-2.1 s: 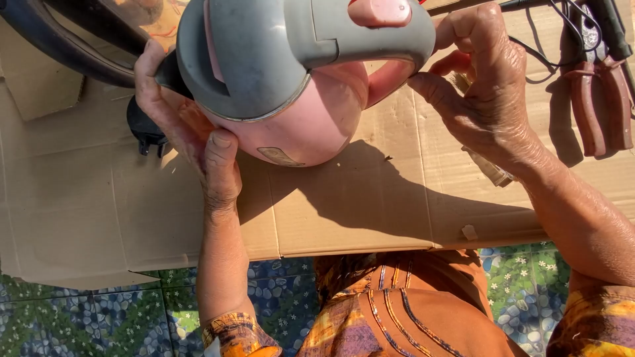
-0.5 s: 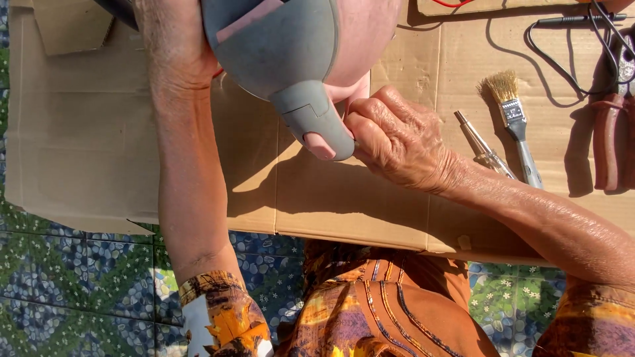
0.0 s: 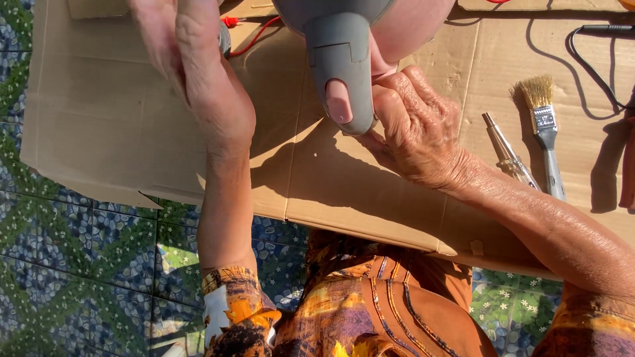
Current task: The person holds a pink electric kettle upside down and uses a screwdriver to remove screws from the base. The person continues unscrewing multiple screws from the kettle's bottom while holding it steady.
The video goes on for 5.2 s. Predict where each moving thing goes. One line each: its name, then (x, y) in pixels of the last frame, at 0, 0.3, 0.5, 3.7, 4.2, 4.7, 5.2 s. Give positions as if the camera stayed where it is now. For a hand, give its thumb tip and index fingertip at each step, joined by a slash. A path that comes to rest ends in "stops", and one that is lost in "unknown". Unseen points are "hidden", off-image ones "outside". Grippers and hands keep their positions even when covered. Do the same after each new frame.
pink and grey electric kettle: (362, 35) (369, 36) (370, 34) (366, 53) (353, 41) (342, 32) (325, 34)
left hand: (211, 10)/outside (363, 145)/(327, 85) (353, 121)/(326, 82) (350, 142)/(315, 90) unknown
right hand: (351, 112)/(377, 106) (339, 104)/(359, 97) (342, 108)/(346, 96) unknown

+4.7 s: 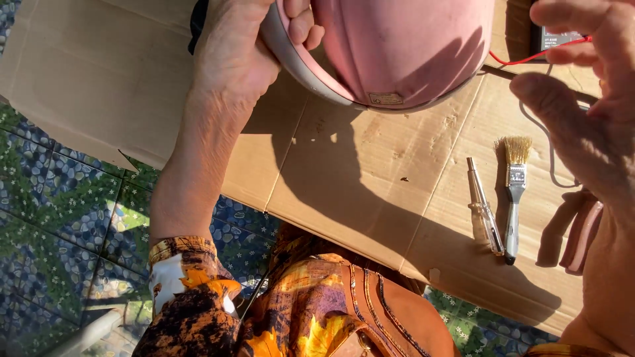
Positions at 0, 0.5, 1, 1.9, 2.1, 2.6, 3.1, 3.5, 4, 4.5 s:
pink and grey electric kettle: (387, 48) (369, 44) (357, 43) (297, 63) (300, 70) (297, 73) (301, 70) (302, 69) (302, 71) (299, 78)
clear-handled screwdriver: (485, 206) (485, 206) (480, 210) (436, 189) (430, 186) (439, 186) (433, 146) (407, 170) (411, 158) (392, 181)
left hand: outside/(275, 9) outside/(259, 4) (246, 10)/(266, 11) (206, 73)/(218, 87) (201, 72)/(223, 70) (197, 79)/(224, 83) (201, 92)/(226, 94) (200, 94)/(228, 100) (216, 109)/(209, 90) (317, 161)/(280, 144)
right hand: (518, 78)/(542, 14) (505, 204)/(513, 193) (482, 217)/(495, 218) (439, 196)/(448, 190) (431, 196)/(440, 188) (453, 203)/(454, 203) (442, 168)/(457, 159) (424, 180)/(434, 190) (423, 172)/(437, 169) (411, 186)/(436, 180)

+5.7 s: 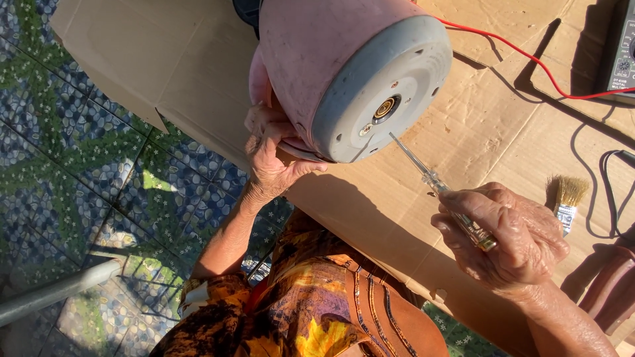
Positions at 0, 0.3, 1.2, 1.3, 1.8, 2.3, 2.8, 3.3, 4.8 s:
pink and grey electric kettle: (347, 71) (348, 73) (348, 75) (349, 76) (350, 75) (349, 75) (349, 77) (346, 81) (340, 83)
clear-handled screwdriver: (439, 187) (434, 185) (465, 150) (461, 154) (458, 153) (463, 150) (459, 148) (451, 161) (436, 160)
left hand: (328, 167)/(300, 133) (331, 168)/(297, 131) (331, 172)/(299, 136) (331, 169)/(301, 136) (331, 169)/(301, 136) (331, 170)/(302, 137) (329, 172)/(302, 140) (333, 168)/(300, 142) (329, 164)/(292, 150)
right hand: (444, 208)/(503, 204) (448, 202)/(459, 194) (486, 173)/(498, 164) (480, 172)/(488, 170) (476, 183)/(482, 173) (492, 163)/(487, 169) (490, 162)/(474, 149) (448, 172)/(469, 146) (440, 167)/(413, 168)

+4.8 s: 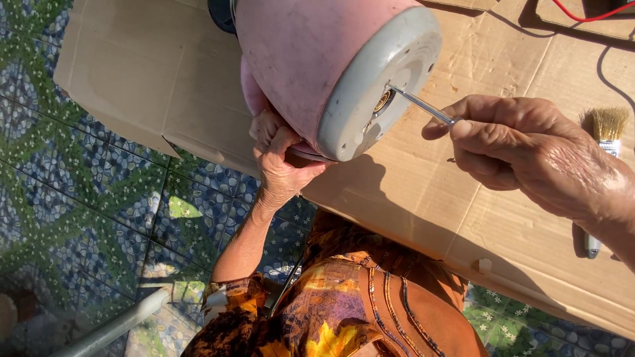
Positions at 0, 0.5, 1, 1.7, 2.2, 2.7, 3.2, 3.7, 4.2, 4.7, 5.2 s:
pink and grey electric kettle: (332, 67) (330, 68) (329, 71) (326, 72) (330, 72) (340, 74) (340, 77) stops
clear-handled screwdriver: (449, 121) (443, 114) (431, 107) (437, 105) (453, 108) (455, 105) (454, 115) (456, 106) (440, 111) (444, 101) (468, 78)
left hand: (339, 153)/(299, 146) (334, 150)/(302, 147) (336, 151)/(307, 142) (338, 149)/(301, 145) (340, 150)/(311, 146) (346, 153)/(315, 144) (344, 150)/(313, 147) (343, 156)/(319, 146) (348, 153)/(315, 142) (345, 154)/(315, 151) (353, 151)/(309, 150)
right hand: (454, 127)/(426, 136) (449, 130)/(447, 95) (462, 114)/(452, 88) (438, 117)/(453, 108) (450, 121)/(469, 109) (493, 105)/(488, 90) (457, 120)/(451, 123) (487, 91)/(491, 87) (441, 115)/(439, 151) (463, 85)/(471, 84) (470, 76)/(483, 93)

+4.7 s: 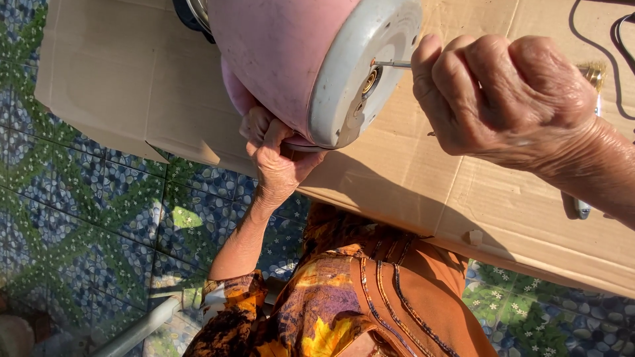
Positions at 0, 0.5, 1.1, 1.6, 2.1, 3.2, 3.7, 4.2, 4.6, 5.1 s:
clear-handled screwdriver: (410, 65) (438, 43) (443, 22) (429, 139) (383, 163) (444, 82) (447, 86) (447, 88) (444, 84) (440, 81)
left hand: (326, 138)/(295, 137) (334, 134)/(288, 136) (342, 131)/(290, 122) (345, 133)/(296, 129) (345, 140)/(306, 133) (337, 149)/(282, 130) (339, 151)/(294, 129) stops
right hand: (426, 45)/(434, 44) (440, 41)/(455, 58) (447, 28)/(450, 31) (443, 120)/(437, 128) (382, 152)/(388, 146) (455, 84)/(434, 86) (454, 73)/(428, 92) (455, 73)/(428, 96) (455, 73)/(428, 91) (452, 78)/(430, 87)

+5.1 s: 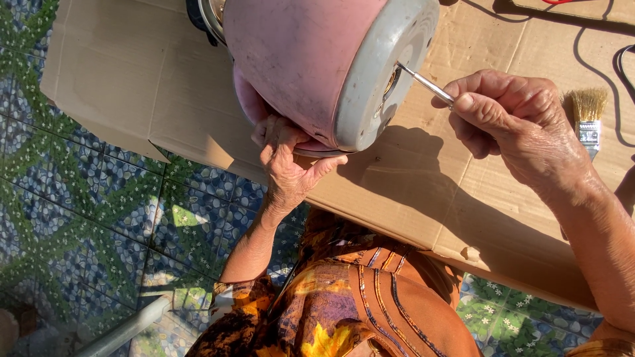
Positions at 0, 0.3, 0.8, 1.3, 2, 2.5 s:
clear-handled screwdriver: (447, 99) (453, 95) (469, 92) (454, 78) (453, 75) (467, 74)
right hand: (459, 98)/(437, 105) (461, 97)/(446, 98) (470, 82)/(478, 92) (479, 71)/(487, 101) (462, 64)/(477, 79) (465, 80)/(490, 76)

